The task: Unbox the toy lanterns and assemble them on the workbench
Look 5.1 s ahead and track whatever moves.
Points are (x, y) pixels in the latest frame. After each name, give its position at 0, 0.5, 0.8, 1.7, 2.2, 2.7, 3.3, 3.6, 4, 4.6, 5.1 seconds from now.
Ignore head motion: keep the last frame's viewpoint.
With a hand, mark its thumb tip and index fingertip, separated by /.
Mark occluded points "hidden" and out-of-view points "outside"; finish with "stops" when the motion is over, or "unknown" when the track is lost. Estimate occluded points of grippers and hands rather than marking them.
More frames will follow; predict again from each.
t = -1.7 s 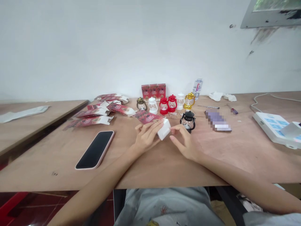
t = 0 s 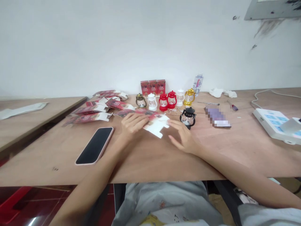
red printed lantern box: (142, 118) (83, 115) (81, 126) (78, 118) stops
black toy lantern: (188, 117) (186, 120) (186, 118) (167, 126) (152, 124) (149, 123) (148, 125) (125, 112) (121, 114) (140, 125) (132, 119)
thin wire lantern handle: hidden hidden hidden (175, 116) (170, 126) (161, 123) (160, 123) (156, 124) (141, 131) stops
left hand: (148, 123)/(150, 121) (84, 113)/(86, 108) (82, 135)/(93, 126) (170, 138)/(167, 127) (147, 118)/(146, 121) (142, 115)/(145, 122) (142, 117)/(141, 124) (121, 112)/(122, 116) (132, 112)/(121, 108) (144, 123)/(145, 118) (137, 120)/(136, 114)
right hand: (171, 137)/(168, 124) (183, 124)/(184, 114) (182, 121)/(187, 109) (172, 132)/(178, 121) (174, 122)/(173, 125) (162, 120)/(164, 122) (160, 117)/(161, 120) (159, 118)/(160, 120) (141, 134)/(143, 134) (147, 126)/(146, 127) (148, 124)/(147, 126)

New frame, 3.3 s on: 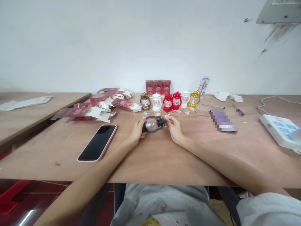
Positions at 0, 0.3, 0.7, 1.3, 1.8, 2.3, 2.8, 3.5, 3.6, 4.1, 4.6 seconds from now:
black toy lantern: (152, 124) (130, 110) (127, 112) (145, 124) (136, 118) (140, 119) (143, 122) (143, 122) (143, 122) (138, 118) (140, 120)
thin wire lantern handle: (164, 123) (161, 125) (145, 130) (145, 130) (146, 130) hidden hidden hidden hidden hidden hidden
left hand: (146, 116)/(145, 123) (125, 110)/(126, 114) (137, 111)/(126, 106) (148, 123)/(149, 117) (141, 119)/(141, 112) (143, 120)/(144, 113) (146, 122)/(148, 116) (146, 123)/(147, 116) (146, 123)/(147, 116) (140, 119)/(142, 112) (142, 120)/(144, 114)
right hand: (165, 117)/(166, 121) (164, 118)/(164, 121) (144, 133)/(146, 133) (151, 126)/(151, 126) (152, 123)/(151, 125) (148, 122)/(147, 123) (148, 122)/(149, 122) (149, 121)/(150, 122) (150, 121)/(150, 122) (151, 120)/(151, 122) (150, 123)/(147, 124)

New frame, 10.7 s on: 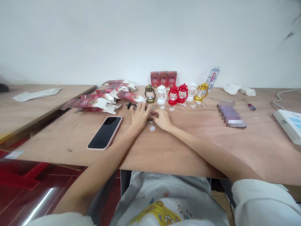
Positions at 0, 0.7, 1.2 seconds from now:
black toy lantern: (139, 109) (135, 105) (136, 102)
right hand: (155, 116)/(150, 115) (155, 125)/(150, 124) (154, 119)/(152, 119)

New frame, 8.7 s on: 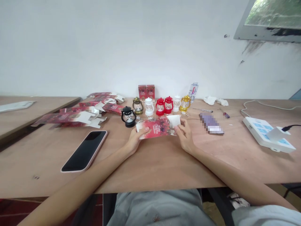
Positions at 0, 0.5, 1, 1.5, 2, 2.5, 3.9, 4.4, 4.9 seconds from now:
red printed lantern box: (155, 128) (158, 128) (158, 128) (134, 97) (125, 62) (139, 77) (150, 93) (133, 84) (62, 87)
black toy lantern: hidden hidden hidden (174, 110) (150, 123) stops
left hand: (150, 128)/(149, 125) (155, 138)/(148, 123) (156, 139)/(149, 124) (135, 110)/(112, 91) (136, 74)/(111, 35) (150, 88)/(145, 65) (157, 105)/(160, 80) (141, 88)/(151, 83) (75, 88)/(73, 73)
right hand: (175, 127)/(174, 135) (170, 130)/(168, 130) (169, 130)/(169, 130) (187, 106)/(187, 107) (152, 110)/(151, 111) (149, 86)/(152, 78) (161, 91)/(150, 84) (161, 94)/(156, 86) (157, 101)/(154, 97)

